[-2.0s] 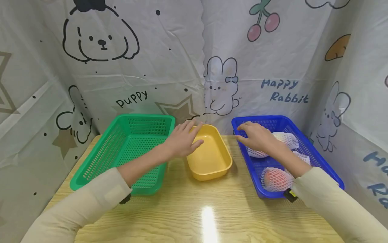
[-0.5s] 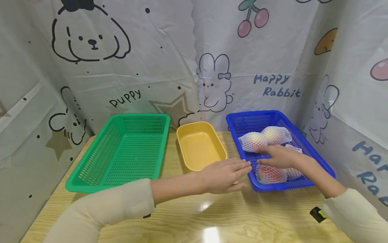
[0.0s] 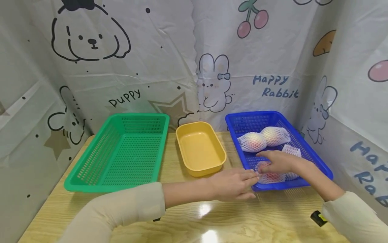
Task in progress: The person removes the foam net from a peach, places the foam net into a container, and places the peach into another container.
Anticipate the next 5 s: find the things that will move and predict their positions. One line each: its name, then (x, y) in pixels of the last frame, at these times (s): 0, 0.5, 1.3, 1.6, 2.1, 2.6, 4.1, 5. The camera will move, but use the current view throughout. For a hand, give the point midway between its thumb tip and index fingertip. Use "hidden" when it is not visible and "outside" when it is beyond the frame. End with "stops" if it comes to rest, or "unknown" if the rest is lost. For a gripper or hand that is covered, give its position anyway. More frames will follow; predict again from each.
pink-red peach: (270, 175) (268, 170) (266, 171) (266, 171) (265, 171) (264, 171) (263, 157) (245, 153)
white foam net sleeve: (271, 175) (265, 171) (264, 172) (264, 172) (263, 172) (262, 172) (261, 159) (242, 154)
left hand: (250, 185) (252, 187) (254, 186) (254, 185) (254, 184) (254, 184) (253, 182) (223, 157)
right hand: (250, 161) (255, 167) (255, 171) (254, 171) (253, 172) (253, 173) (251, 156) (233, 152)

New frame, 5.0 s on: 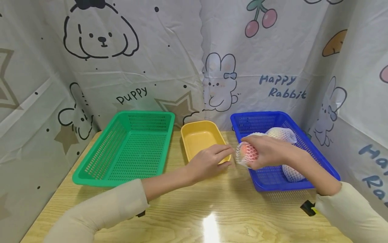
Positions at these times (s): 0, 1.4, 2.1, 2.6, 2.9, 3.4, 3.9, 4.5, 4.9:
pink-red peach: (250, 153) (212, 170) (206, 184) (205, 187) stops
white foam net sleeve: (247, 153) (210, 171) (205, 185) (203, 190) (202, 190) (202, 189) (204, 189) stops
left hand: (227, 156) (199, 168) (197, 178) (197, 184) (195, 185) (195, 185) (195, 183) (194, 180) (192, 173)
right hand: (238, 151) (202, 169) (198, 182) (197, 188) (195, 188) (194, 188) (194, 186) (198, 181) (206, 176)

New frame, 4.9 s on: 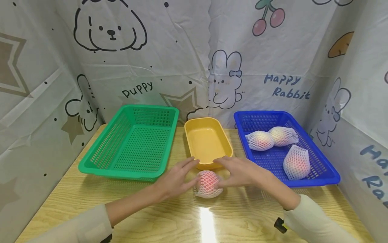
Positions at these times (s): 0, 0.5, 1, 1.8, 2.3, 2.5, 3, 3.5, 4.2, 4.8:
pink-red peach: (209, 183) (209, 183) (209, 183) (209, 183) (208, 183) (208, 183) (208, 181) (210, 170) (211, 169) (206, 169)
white foam net sleeve: (209, 184) (209, 184) (209, 184) (209, 184) (208, 184) (207, 184) (207, 182) (209, 171) (210, 169) (207, 170)
left hand: (196, 168) (193, 158) (196, 166) (200, 179) (201, 180) (201, 180) (202, 178) (199, 169) stops
right hand: (209, 171) (219, 163) (216, 169) (204, 180) (201, 184) (201, 184) (200, 179) (204, 170) (205, 167) (202, 168)

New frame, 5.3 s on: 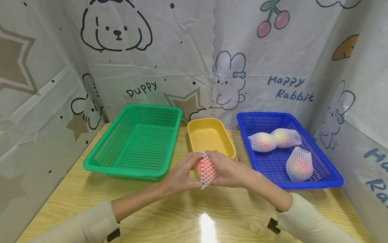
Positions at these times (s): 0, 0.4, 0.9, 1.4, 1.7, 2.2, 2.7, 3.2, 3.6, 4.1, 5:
pink-red peach: (206, 168) (203, 164) (197, 159) (189, 154) (186, 152) (178, 149) (177, 150) (175, 149) (174, 149) (173, 148) (165, 145)
white foam net sleeve: (208, 169) (207, 166) (205, 160) (205, 155) (206, 154) (208, 149) (211, 148) (207, 149) (206, 153) (206, 154) (207, 156)
left hand: (201, 169) (199, 165) (193, 159) (187, 155) (182, 153) (175, 151) (173, 151) (171, 151) (170, 150) (169, 149) (162, 147)
right hand: (201, 167) (201, 162) (203, 155) (203, 153) (204, 151) (208, 145) (210, 146) (206, 145) (207, 148) (208, 154) (203, 156)

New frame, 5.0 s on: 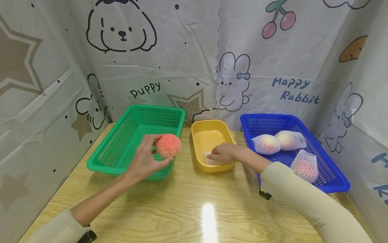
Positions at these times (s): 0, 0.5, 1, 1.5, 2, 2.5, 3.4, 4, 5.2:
pink-red peach: (169, 146) (162, 145) (159, 144) (157, 144) (154, 145) (154, 145) (152, 144) (151, 144) (152, 154)
white foam net sleeve: (212, 159) (219, 154) stops
left hand: (165, 148) (160, 146) (156, 146) (153, 145) (151, 146) (151, 146) (149, 145) (148, 145) (150, 154)
right hand: (206, 158) (204, 149) (189, 150) (175, 159) (167, 165) (167, 166) (165, 167) stops

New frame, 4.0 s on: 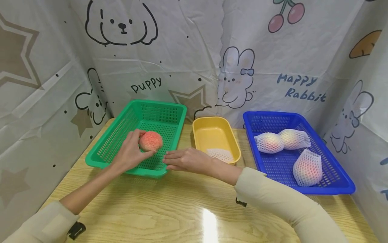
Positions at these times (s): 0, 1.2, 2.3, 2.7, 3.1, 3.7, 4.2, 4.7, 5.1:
pink-red peach: (151, 142) (152, 151) (151, 158) (155, 157) (156, 158) (156, 158) stops
left hand: (148, 142) (150, 151) (151, 156) (156, 155) (156, 157) (157, 153) (164, 144) (174, 137) (183, 138)

